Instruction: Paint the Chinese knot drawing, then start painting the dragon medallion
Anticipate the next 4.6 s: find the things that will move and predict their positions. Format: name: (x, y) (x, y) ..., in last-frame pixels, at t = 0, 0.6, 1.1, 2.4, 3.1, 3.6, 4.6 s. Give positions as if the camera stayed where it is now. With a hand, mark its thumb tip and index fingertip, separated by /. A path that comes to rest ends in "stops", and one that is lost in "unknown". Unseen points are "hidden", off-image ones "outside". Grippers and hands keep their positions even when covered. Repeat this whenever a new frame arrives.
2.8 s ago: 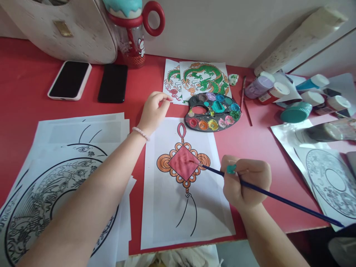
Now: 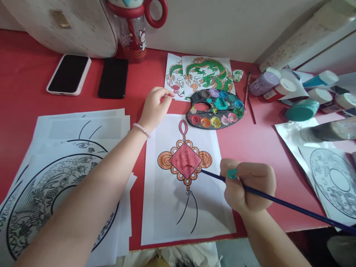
long dark blue paintbrush: (275, 200) (270, 157) (250, 143) (249, 179) (249, 181) (260, 163) (252, 145)
right hand: (228, 171)/(234, 179) (246, 140)/(245, 141) (235, 133)/(234, 139) (217, 164)/(218, 171) (217, 164)/(216, 171) (242, 147)/(237, 152) (237, 132)/(236, 139)

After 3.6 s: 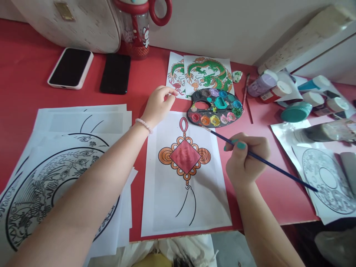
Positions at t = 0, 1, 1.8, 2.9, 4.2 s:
long dark blue paintbrush: (257, 157) (250, 142) (249, 169) (250, 169) (258, 144)
right hand: (241, 142)/(236, 147) (236, 129)/(234, 136) (221, 156)/(220, 166) (222, 155)/(220, 164) (242, 129)/(238, 136)

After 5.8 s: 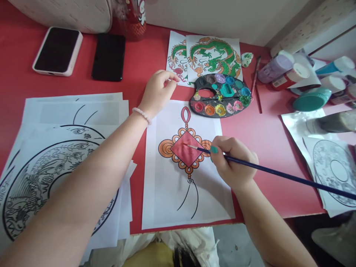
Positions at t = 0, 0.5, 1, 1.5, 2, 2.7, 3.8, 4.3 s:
long dark blue paintbrush: (270, 171) (265, 174) (262, 181) (262, 182) (272, 140) (291, 136) (265, 168) (264, 169)
right hand: (211, 147)/(220, 159) (209, 151)/(218, 164) (204, 156)/(211, 167) (204, 157)/(211, 169) (237, 120)/(238, 126) (243, 115)/(242, 127) (209, 149)/(215, 161) (209, 151)/(216, 163)

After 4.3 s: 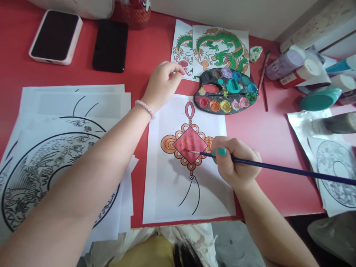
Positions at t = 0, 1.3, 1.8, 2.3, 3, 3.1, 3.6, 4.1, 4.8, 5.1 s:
long dark blue paintbrush: (274, 167) (273, 168) (273, 170) (271, 170) (275, 139) (270, 134) (261, 135) (257, 136) stops
right hand: (215, 147)/(221, 161) (215, 150)/(220, 162) (217, 150)/(220, 161) (214, 148)/(218, 159) (243, 117)/(244, 117) (241, 116)/(243, 115) (233, 120)/(236, 119) (231, 123)/(239, 118) stops

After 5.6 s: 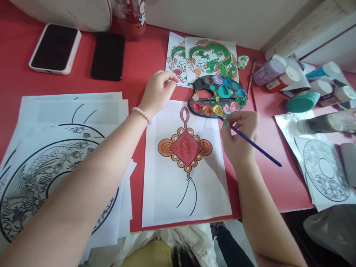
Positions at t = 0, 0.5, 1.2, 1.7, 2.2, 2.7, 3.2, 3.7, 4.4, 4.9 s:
long dark blue paintbrush: (245, 138) (235, 139) (264, 170) (263, 171) (261, 172) (265, 171) (261, 173) (261, 172) (256, 140) (250, 140)
right hand: (225, 125)/(229, 121) (220, 127)/(223, 122) (212, 157)/(223, 153) (213, 158)/(223, 154) (211, 158)/(221, 153) (213, 157)/(225, 153) (210, 155)/(222, 151) (211, 154)/(224, 149) (228, 125)/(232, 122) (226, 127)/(226, 124)

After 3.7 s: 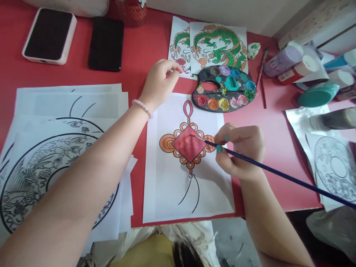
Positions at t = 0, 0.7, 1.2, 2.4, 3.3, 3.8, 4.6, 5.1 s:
long dark blue paintbrush: (274, 171) (267, 136) (259, 136) (296, 125) (281, 138) (278, 138) (280, 139) (274, 144)
right hand: (216, 150)/(231, 146) (236, 120)/(240, 116) (233, 122)/(234, 118) (251, 108)/(247, 114) (225, 131)/(222, 138) (223, 131)/(219, 137) (233, 130)/(228, 138) (224, 136)/(221, 143)

